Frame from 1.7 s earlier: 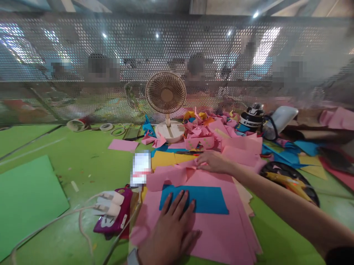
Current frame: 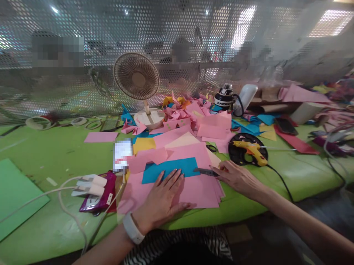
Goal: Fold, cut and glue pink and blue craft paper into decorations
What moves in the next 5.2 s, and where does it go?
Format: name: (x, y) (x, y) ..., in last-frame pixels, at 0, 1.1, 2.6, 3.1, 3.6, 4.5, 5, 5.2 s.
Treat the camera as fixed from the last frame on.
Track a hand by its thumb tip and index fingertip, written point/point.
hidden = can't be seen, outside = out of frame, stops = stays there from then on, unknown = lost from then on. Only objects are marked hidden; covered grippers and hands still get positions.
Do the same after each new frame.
right hand: (219, 179)/(211, 168) (221, 180)/(209, 175) (216, 184)/(209, 175) (217, 184)/(210, 173) (216, 183)/(206, 174) (211, 182)/(200, 175) (214, 185)/(202, 179) (211, 184)/(200, 177)

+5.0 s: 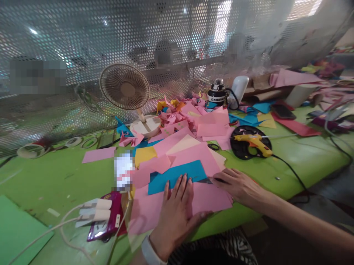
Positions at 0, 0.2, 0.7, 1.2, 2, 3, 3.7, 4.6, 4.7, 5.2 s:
red utility knife: (215, 180) (213, 179) (214, 180) (214, 178) (209, 181) (206, 184) (201, 185) (197, 188) (195, 188) (196, 192)
right hand: (224, 186)/(210, 182) (221, 185)/(208, 180) (222, 187)/(208, 180) (222, 186)/(208, 179) (217, 187)/(203, 181) (215, 189)/(201, 183) (208, 192)/(195, 186) (203, 195)/(192, 189) (201, 195)/(189, 188) (202, 197)/(191, 192)

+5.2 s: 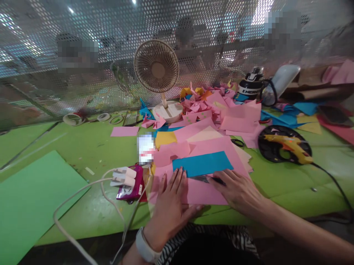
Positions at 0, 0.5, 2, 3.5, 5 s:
red utility knife: (213, 180) (208, 179) (202, 179) (197, 182) (197, 187)
left hand: (200, 207)/(189, 175) (200, 208)/(188, 175) (190, 207)/(180, 174) (182, 198)/(180, 173) (180, 199)/(177, 172)
right hand: (220, 186)/(209, 179) (213, 186)/(202, 178) (208, 186)/(198, 178) (203, 188)/(193, 181) (206, 193)/(194, 191)

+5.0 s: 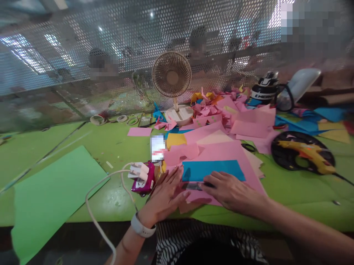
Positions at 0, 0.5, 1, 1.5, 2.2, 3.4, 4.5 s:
red utility knife: (205, 185) (214, 148) (219, 153) stops
black-handled scissors: (248, 147) (248, 147) (248, 147) (248, 147) (244, 141) (220, 135) (218, 164)
narrow blue paper strip: hidden hidden (206, 176) (215, 168) (212, 158) (197, 166) (201, 172)
left hand: (188, 195)/(186, 170) (191, 181)/(192, 174) (190, 178)/(191, 177) (227, 175)/(219, 164) (224, 157)/(220, 165) (201, 150)/(206, 150) (213, 162)/(220, 163)
right hand: (213, 192)/(202, 189) (220, 152)/(213, 145) (221, 169)/(219, 167) (219, 161)/(215, 160) (250, 145)/(247, 144) (236, 138)/(234, 134) (221, 171)/(215, 160)

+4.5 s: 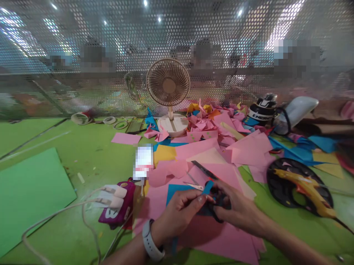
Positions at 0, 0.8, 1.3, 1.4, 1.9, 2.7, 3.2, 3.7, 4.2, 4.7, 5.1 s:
black-handled scissors: (210, 194) (218, 189) (217, 195) (218, 201) (219, 203) (218, 202) (218, 203) (218, 200) stops
narrow blue paper strip: (189, 210) (178, 216) (174, 220) (174, 220) (176, 219) (175, 215) (176, 216) (173, 216) stops
left hand: (205, 198)/(214, 199) (195, 183)/(195, 186) (191, 182)/(193, 185) (191, 182)/(193, 185) (195, 185)/(197, 188) (194, 186)/(197, 188) (194, 185)/(197, 189) (194, 186)/(196, 189) (194, 185)/(194, 191) (194, 185)/(194, 190) (191, 182)/(194, 185)
right hand: (214, 206)/(207, 189) (214, 189)/(220, 197) (215, 201)/(225, 207) (216, 207)/(226, 211) (219, 218)/(228, 215) (219, 219)/(228, 214) (219, 219)/(228, 214) (218, 214)/(227, 213) (220, 215)/(227, 213) (218, 212)/(227, 212) (218, 211)/(228, 211)

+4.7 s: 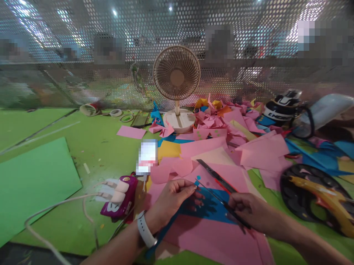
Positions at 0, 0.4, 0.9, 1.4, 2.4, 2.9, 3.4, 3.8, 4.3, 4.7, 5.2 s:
narrow blue paper strip: (174, 216) (174, 216) (175, 215) (175, 215) (176, 212) stops
right hand: (223, 218)/(233, 218) (224, 217)/(234, 218) (224, 225)/(234, 220) (225, 225)/(235, 221) (226, 219)/(236, 218) (225, 217)/(234, 217) (225, 217)/(236, 217) (224, 220)/(235, 219) stops

